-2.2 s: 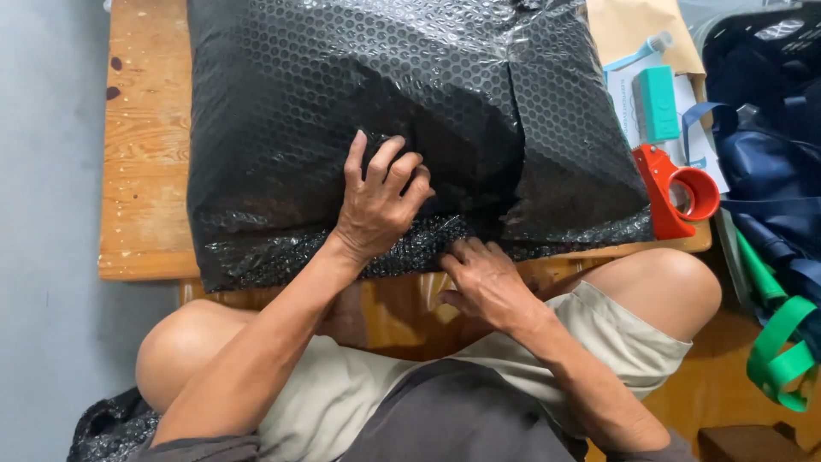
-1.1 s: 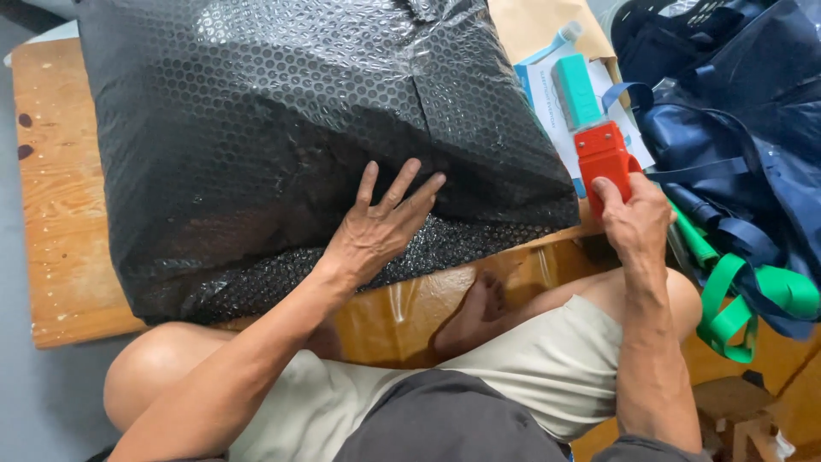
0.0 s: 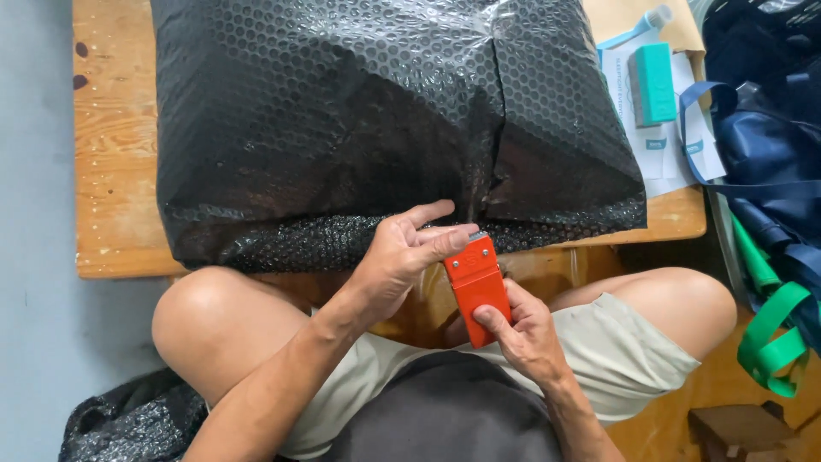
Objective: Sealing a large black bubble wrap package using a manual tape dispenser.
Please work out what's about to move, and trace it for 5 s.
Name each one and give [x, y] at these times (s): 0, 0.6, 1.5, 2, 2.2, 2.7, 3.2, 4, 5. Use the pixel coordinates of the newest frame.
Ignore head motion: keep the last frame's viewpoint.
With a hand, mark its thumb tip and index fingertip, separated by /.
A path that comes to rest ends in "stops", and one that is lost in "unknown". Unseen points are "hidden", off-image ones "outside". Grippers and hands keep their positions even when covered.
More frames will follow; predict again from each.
red tape dispenser: [478, 290] [471, 292] [464, 299] [466, 297] [464, 300] [457, 297] [458, 291] [496, 312] [672, 175]
left hand: [457, 242]/[451, 206] [442, 234]/[447, 206] [436, 232]/[435, 199] [434, 229]/[427, 194] [432, 230]/[426, 194] [429, 231]/[424, 197] [438, 236]/[429, 196] [488, 296]/[501, 268] [410, 224]/[497, 201]
right hand: [479, 312]/[475, 303] [457, 332]/[471, 309] [453, 339]/[459, 315] [454, 338]/[458, 310] [454, 340]/[459, 316] [454, 331]/[459, 309] [445, 329]/[454, 311] [466, 339]/[476, 322] [645, 194]/[673, 198]

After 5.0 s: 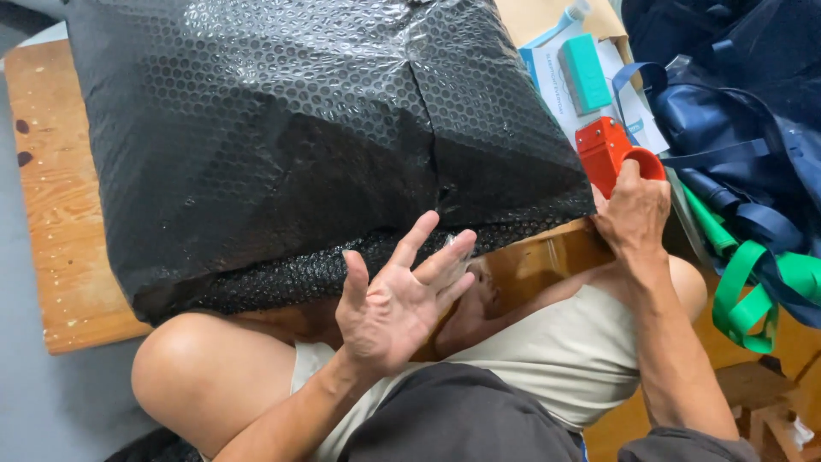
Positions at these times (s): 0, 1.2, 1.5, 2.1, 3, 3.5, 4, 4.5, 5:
piece of clear tape: [458, 246] [464, 295] [485, 316] [446, 242] [464, 269] [461, 268] [461, 279] [465, 296] [434, 270]
left hand: [347, 254]/[435, 214] [443, 359]/[450, 246] [428, 328]/[421, 215] [389, 268]/[426, 219] [473, 369]/[445, 227] [477, 375]/[447, 233] [371, 257]/[411, 220] [362, 230]/[397, 209] [434, 270]/[435, 239]
right hand: [594, 177]/[621, 177] [476, 303]/[479, 312] [494, 324]/[508, 339] [532, 274]/[524, 279] [462, 270]/[471, 262] [460, 276]/[460, 272] [460, 283]/[456, 285] [454, 306]/[471, 296] [495, 275]/[494, 276]

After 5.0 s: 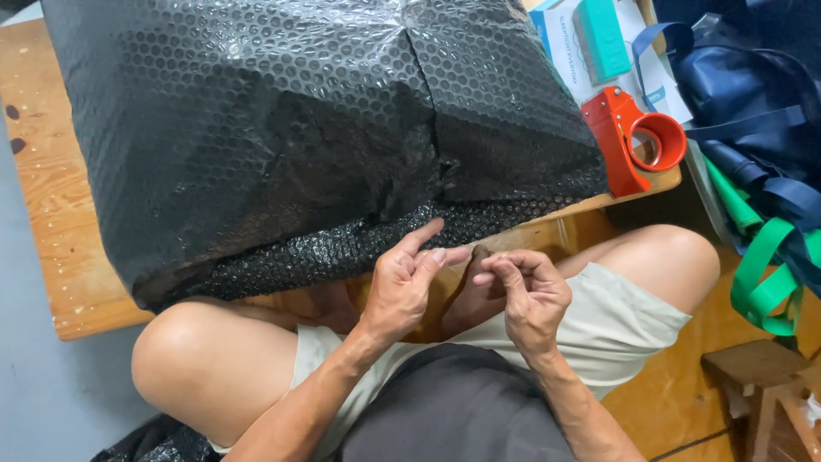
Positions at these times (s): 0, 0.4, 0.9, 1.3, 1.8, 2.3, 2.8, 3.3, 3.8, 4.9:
piece of clear tape: [439, 255] [464, 279] hidden hidden hidden hidden hidden hidden hidden hidden
left hand: [439, 255]/[440, 223] [466, 277]/[447, 244] [412, 267]/[427, 210] [424, 324]/[428, 219] [437, 365]/[418, 218] [432, 361]/[420, 215] [437, 275]/[456, 234] [404, 316]/[384, 192] [457, 353]/[419, 215] [455, 339]/[412, 218]
right hand: [502, 260]/[501, 261] [507, 264]/[493, 272] [486, 259]/[480, 237] [464, 265]/[464, 272] [444, 269]/[442, 258] [491, 246]/[480, 259] [482, 220]/[467, 213] [445, 262]/[440, 248] [449, 235]/[455, 215] [445, 248]/[449, 236]

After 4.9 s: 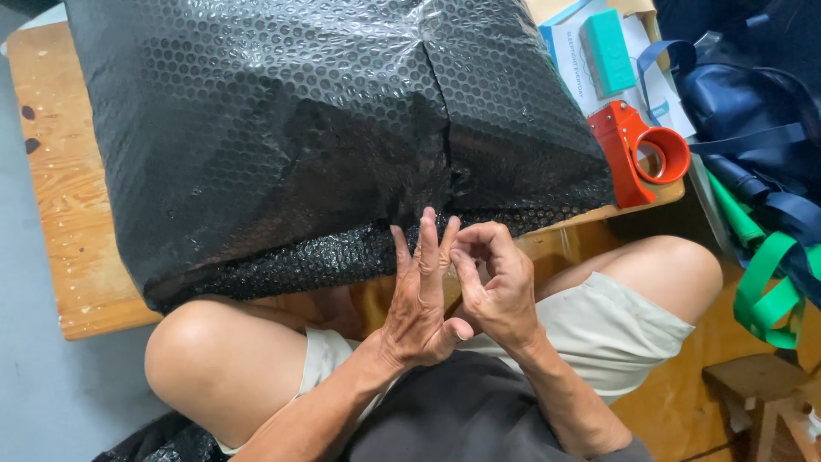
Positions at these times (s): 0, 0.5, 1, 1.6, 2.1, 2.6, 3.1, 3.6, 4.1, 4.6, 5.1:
red tape dispenser: [635, 153] [635, 153] [625, 142] [727, 214] [529, 260] [488, 282] [492, 281] [497, 279] [485, 286] [471, 297] [492, 291]
left hand: [466, 343]/[424, 223] [451, 266]/[455, 240] [475, 286]/[463, 243] [448, 265]/[455, 237] [443, 255]/[443, 227] [379, 225]/[431, 218] [417, 242]/[441, 226] [431, 259]/[428, 217] [375, 231]/[424, 203] [370, 224]/[388, 200] [459, 300]/[425, 254]
right hand: [455, 253]/[458, 241] [619, 221]/[619, 217] [610, 163]/[636, 152] [703, 244]/[715, 217] [529, 284]/[519, 265] [487, 305]/[487, 292] [492, 307]/[491, 290] [497, 304]/[496, 288] [486, 314]/[487, 299] [474, 326]/[472, 297] [498, 323]/[492, 290]

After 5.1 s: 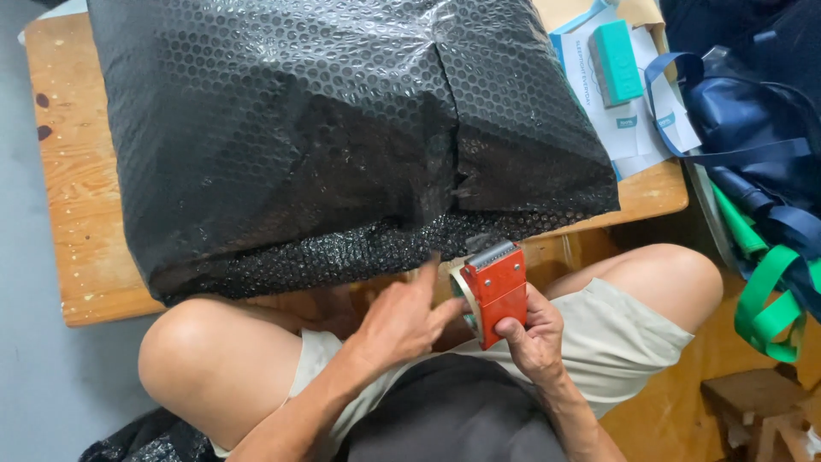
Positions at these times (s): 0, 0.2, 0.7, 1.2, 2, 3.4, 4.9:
red tape dispenser: [495, 294] [502, 294] [511, 283] [508, 275] [472, 286] [454, 283] [479, 275]
left hand: [461, 302]/[428, 255] [477, 334]/[494, 334] [432, 243]/[391, 167] [420, 171]/[410, 134] [455, 231]/[444, 198] [420, 207]/[407, 161] [465, 253]/[489, 214]
right hand: [500, 326]/[495, 293] [515, 324]/[506, 287] [513, 320]/[511, 304] [511, 314]/[509, 298] [472, 321]/[472, 302] [444, 325]/[453, 297] [455, 302]/[465, 282]

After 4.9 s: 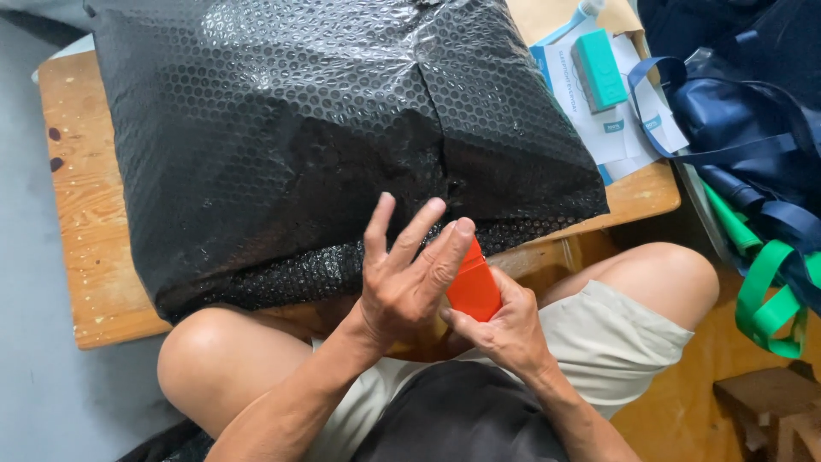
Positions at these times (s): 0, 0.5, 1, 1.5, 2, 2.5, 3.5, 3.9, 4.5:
red tape dispenser: [472, 282] [493, 314] [503, 328] [498, 326] [496, 319] [467, 305] [617, 162] [635, 172] [635, 172]
left hand: [452, 262]/[473, 223] [486, 284]/[493, 260] [498, 294]/[508, 273] [498, 297]/[504, 275] [495, 297]/[503, 270] [579, 382]/[582, 378] [427, 231]/[463, 206] [434, 242]/[472, 205] [430, 278]/[472, 204]
right hand: [450, 310]/[459, 289] [476, 338]/[469, 318] [476, 350]/[479, 331] [475, 351]/[475, 331] [469, 345]/[474, 327] [454, 334]/[469, 338] [591, 175]/[630, 159] [520, 258]/[517, 242] [488, 266]/[495, 263]

